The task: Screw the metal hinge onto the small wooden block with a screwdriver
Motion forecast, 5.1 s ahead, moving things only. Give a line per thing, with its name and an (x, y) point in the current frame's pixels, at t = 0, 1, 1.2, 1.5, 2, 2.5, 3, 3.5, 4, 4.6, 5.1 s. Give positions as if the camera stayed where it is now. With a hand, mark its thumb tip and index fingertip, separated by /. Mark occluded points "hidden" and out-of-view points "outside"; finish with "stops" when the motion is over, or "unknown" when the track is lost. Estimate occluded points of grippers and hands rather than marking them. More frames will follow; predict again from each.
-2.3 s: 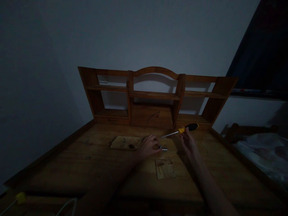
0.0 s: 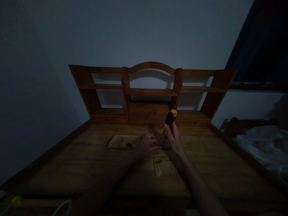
yellow and black screwdriver: (167, 124) (164, 124) (161, 122) stops
left hand: (160, 148)/(158, 146) (161, 149)/(159, 144) (156, 129)/(155, 124) (166, 109)/(164, 106) (164, 109)/(169, 108) (166, 111)/(169, 109) (166, 112)/(166, 108) (168, 112)/(168, 109) (170, 112)/(167, 110) (161, 112)/(166, 110) (167, 110)/(160, 109)
right hand: (165, 126)/(164, 123) (159, 128)/(163, 126) (158, 129)/(161, 124) (157, 130)/(160, 125) (159, 150)/(156, 132) (161, 152)/(157, 137) (161, 149)/(161, 143) (161, 151)/(158, 140) stops

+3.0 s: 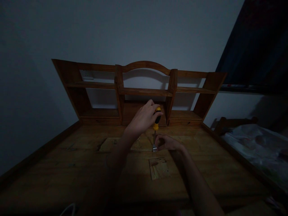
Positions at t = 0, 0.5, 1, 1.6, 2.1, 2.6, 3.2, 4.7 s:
left hand: (162, 113)/(161, 109) (164, 113)/(163, 110) (166, 113)/(163, 111) (157, 113)/(162, 111) (163, 111)/(156, 110) (161, 113)/(164, 110) (160, 112)/(162, 111) (167, 116)/(164, 112)

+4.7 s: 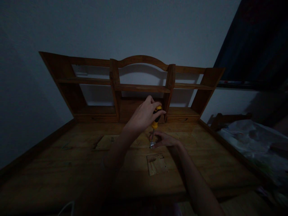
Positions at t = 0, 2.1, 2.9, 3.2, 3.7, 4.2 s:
left hand: (164, 112)/(162, 108) (163, 110)/(160, 107) (160, 111)/(156, 109) (156, 110)/(160, 107) (152, 114)/(162, 111) (162, 113)/(160, 111)

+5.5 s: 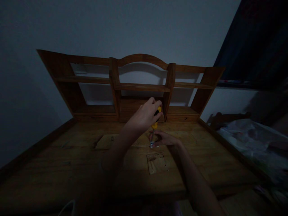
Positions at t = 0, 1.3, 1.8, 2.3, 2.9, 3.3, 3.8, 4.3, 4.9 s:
yellow and black screwdriver: (155, 124) (156, 125) (153, 136) (153, 137) (155, 126) stops
left hand: (161, 114)/(162, 108) (164, 112)/(162, 107) (168, 115)/(165, 110) (160, 115)/(164, 108) (158, 113)/(161, 109) (162, 114)/(160, 109) (157, 112)/(161, 107) (155, 113)/(164, 111) (163, 111)/(161, 107)

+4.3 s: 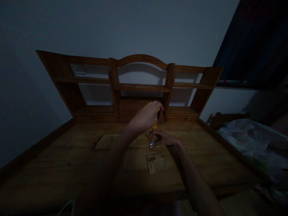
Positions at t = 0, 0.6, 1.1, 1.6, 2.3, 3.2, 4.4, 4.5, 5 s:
left hand: (155, 113)/(164, 111) (163, 110)/(160, 107) (155, 111)/(159, 109) (161, 113)/(159, 108) (162, 113)/(156, 111) (162, 113)/(161, 110) (159, 114)/(160, 106) (160, 115)/(159, 101) (158, 115)/(157, 106)

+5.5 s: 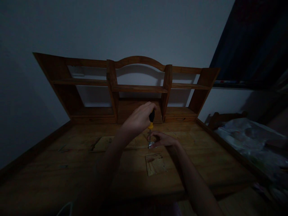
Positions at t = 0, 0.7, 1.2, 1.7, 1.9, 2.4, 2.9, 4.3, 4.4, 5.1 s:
left hand: (146, 116)/(158, 111) (154, 115)/(162, 117) (163, 113)/(158, 109) (153, 113)/(160, 110) (159, 110)/(158, 111) (156, 110)/(155, 108) (158, 111)/(153, 109) (157, 112)/(162, 105) (159, 112)/(165, 107) (159, 114)/(162, 108)

